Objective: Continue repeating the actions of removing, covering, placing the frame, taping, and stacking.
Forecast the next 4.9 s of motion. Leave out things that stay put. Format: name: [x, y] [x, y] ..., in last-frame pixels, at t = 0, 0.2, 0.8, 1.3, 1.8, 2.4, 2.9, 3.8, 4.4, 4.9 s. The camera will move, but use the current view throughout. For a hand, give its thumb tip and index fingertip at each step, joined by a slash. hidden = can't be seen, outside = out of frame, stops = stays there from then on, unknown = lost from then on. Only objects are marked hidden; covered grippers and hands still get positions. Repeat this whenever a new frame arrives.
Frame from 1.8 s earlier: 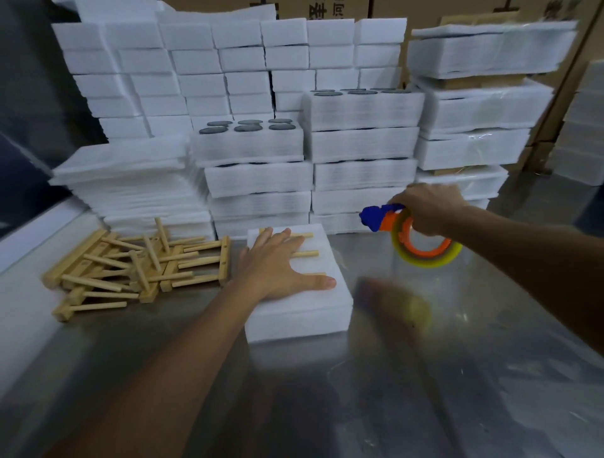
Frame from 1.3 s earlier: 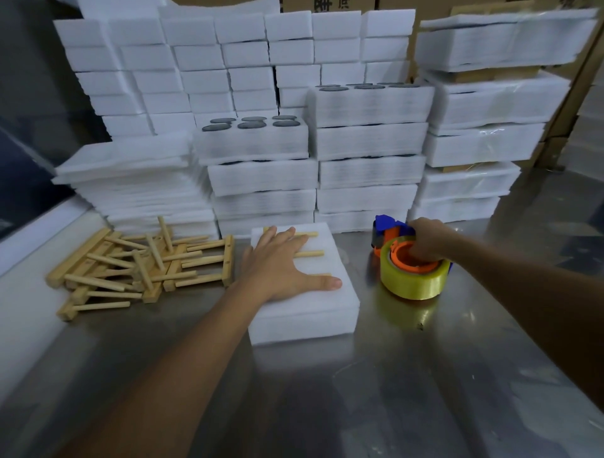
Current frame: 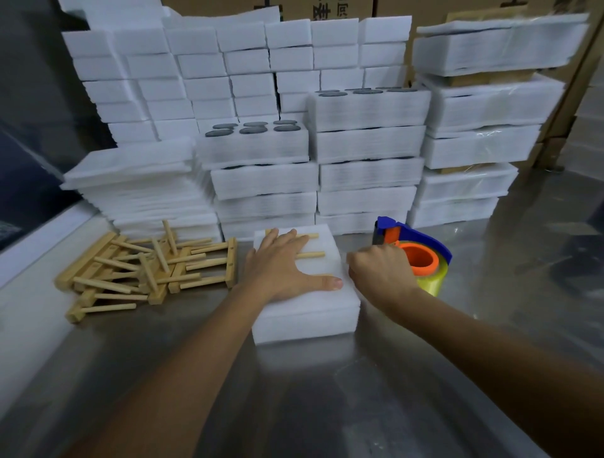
taped foam package with wooden frame: [304, 282] [304, 283] [301, 283] [299, 283] [303, 291] [305, 300] [304, 305] [318, 284] [523, 216] [501, 230]
left hand: [342, 282]/[310, 232] [341, 283]/[308, 229] [252, 239]/[278, 244] [252, 238]/[278, 245] [238, 252]/[262, 255] [245, 260]/[260, 268] [242, 261]/[261, 269] [253, 252]/[283, 259] [349, 293]/[327, 291] [369, 307]/[332, 277]
right hand: [355, 262]/[360, 269] [357, 270]/[353, 273] [339, 290]/[336, 271] [326, 241]/[324, 259] [352, 236]/[334, 259] [352, 250]/[340, 266] [358, 247]/[340, 275] [345, 247]/[328, 257] [539, 199]/[517, 222] [514, 219]/[520, 244]

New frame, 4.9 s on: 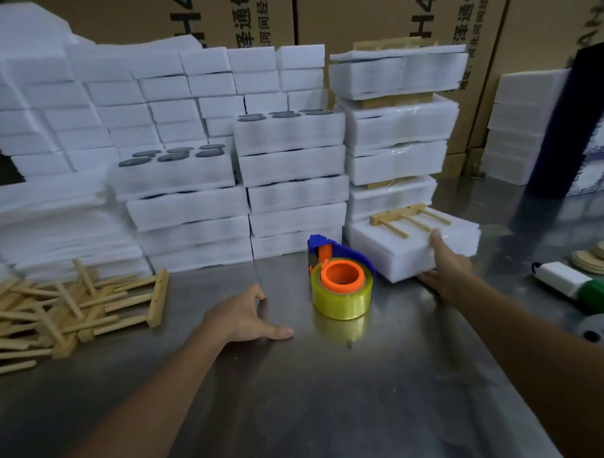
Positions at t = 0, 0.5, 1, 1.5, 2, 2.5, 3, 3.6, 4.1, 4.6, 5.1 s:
foam block holding six glass cups: [290, 131] [290, 131] [290, 131] [290, 131] [291, 133] [251, 154] [236, 310] [242, 313] [245, 315] [252, 331] [252, 331]
left hand: [295, 332]/[266, 302] [295, 331]/[265, 299] [290, 332]/[262, 301] [278, 332]/[262, 308] [278, 326]/[259, 309] [246, 300]/[242, 309] [150, 295]/[184, 294] [180, 303]/[193, 296] [182, 310]/[197, 298] [96, 188]/[82, 177] [105, 193]/[69, 191]
right hand: [430, 228]/[442, 250] [426, 234]/[442, 257] [392, 250]/[390, 256] [277, 169]/[283, 156] [258, 145]/[265, 115] [253, 196]/[252, 164] [288, 327]/[260, 314] [275, 282]/[260, 284] [267, 292]/[257, 291] [273, 284]/[263, 283] [277, 283]/[271, 280]

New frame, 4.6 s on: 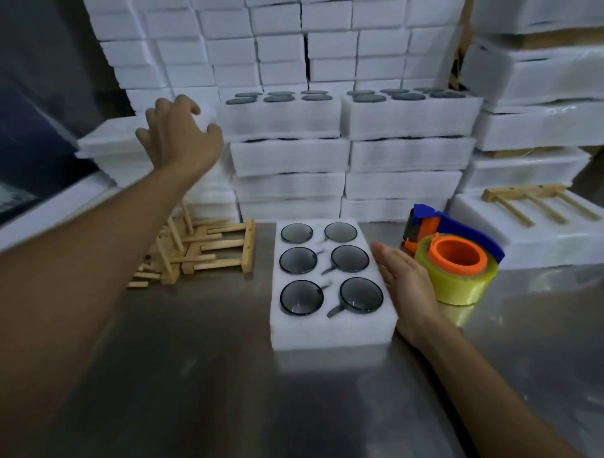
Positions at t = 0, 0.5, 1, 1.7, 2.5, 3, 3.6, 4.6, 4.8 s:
thin white foam sheet: [142, 132] [144, 129] [141, 130] [321, 204] [377, 206] [326, 266] [328, 269] stops
left hand: [210, 124]/[197, 111] [210, 133]/[178, 128] [169, 117]/[166, 112] [260, 239]/[278, 237] [294, 250]/[276, 219] [280, 270]/[280, 269] [290, 275]/[294, 263] [257, 270]/[239, 272] [247, 262]/[242, 276]
right hand: [377, 251]/[364, 248] [379, 250]/[369, 246] [379, 251]/[369, 247] [372, 258]/[392, 223] [420, 218]/[427, 217] [367, 263]/[369, 242] [374, 271]/[373, 248] [374, 269]/[363, 244] [375, 269]/[363, 245]

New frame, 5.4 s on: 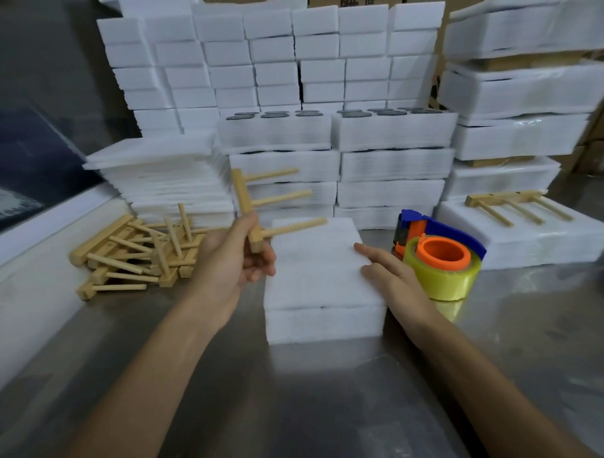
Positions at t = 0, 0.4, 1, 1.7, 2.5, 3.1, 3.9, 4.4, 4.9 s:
blue and orange tape dispenser: [441, 257] [441, 257] [441, 257] [441, 257] [423, 252] [322, 208] [324, 195] [357, 204] [336, 224]
wooden frame with three pegs: [269, 204] [318, 252] [308, 249] stops
left hand: [256, 211]/[271, 237] [294, 250]/[284, 268] [299, 270]/[295, 238] [299, 266]/[299, 234] [300, 268]/[301, 236] [266, 199]/[283, 206] [237, 184]/[241, 196] [237, 220]/[240, 225] [233, 252]/[237, 256]
right hand: [365, 267]/[354, 244] [363, 261]/[353, 239] [345, 256]/[342, 232] [381, 231]/[380, 218] [438, 241]/[439, 229] [370, 198]/[342, 168] [387, 190]/[366, 162] [408, 199]/[387, 176] [388, 213]/[365, 197]

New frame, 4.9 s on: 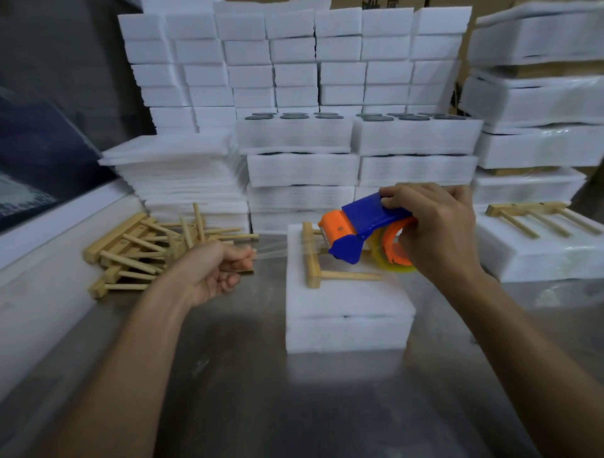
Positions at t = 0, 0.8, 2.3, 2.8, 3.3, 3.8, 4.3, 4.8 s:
blue and orange tape dispenser: [377, 231] [369, 236] [435, 261] [405, 260] [378, 258] [422, 259] [427, 263] [425, 266]
foam block holding six glass cups: [348, 329] [348, 329] [348, 330] [325, 324] [286, 321] stops
thin white foam sheet: [345, 272] [345, 272] [346, 270] [324, 268] [291, 265] stops
wooden frame with three pegs: [327, 255] [327, 255] [331, 254] [309, 252] [288, 249] stops
left hand: [250, 255]/[254, 259] [289, 280]/[271, 284] [348, 270]/[319, 222] [308, 258]/[292, 214] [334, 283]/[292, 225] [333, 283]/[292, 231] [332, 284]/[292, 239] [333, 284]/[292, 239]
right hand: [414, 221]/[391, 203] [407, 218]/[386, 205] [454, 248]/[415, 219] [411, 257]/[383, 214] [393, 248]/[361, 211] [446, 257]/[409, 219] [449, 253]/[406, 211] [435, 253]/[398, 219]

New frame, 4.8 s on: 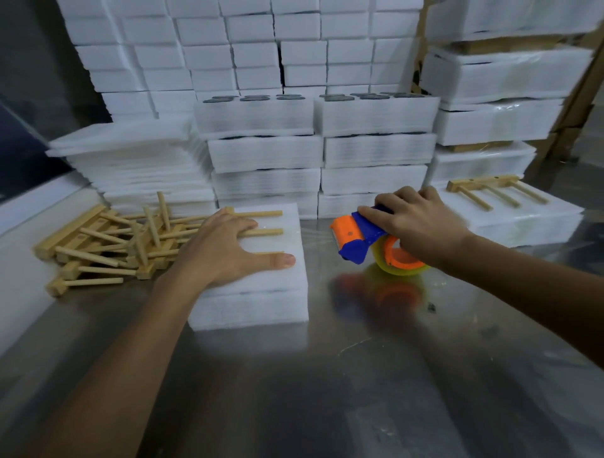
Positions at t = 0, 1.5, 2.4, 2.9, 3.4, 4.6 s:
blue and orange tape dispenser: [382, 241] [356, 213] [356, 225] [346, 221] [344, 233] [366, 229]
right hand: [396, 229]/[360, 198] [343, 200]/[340, 195] [357, 198]/[339, 196] [336, 204]/[336, 208] [336, 214]/[333, 219] [366, 198]/[348, 204]

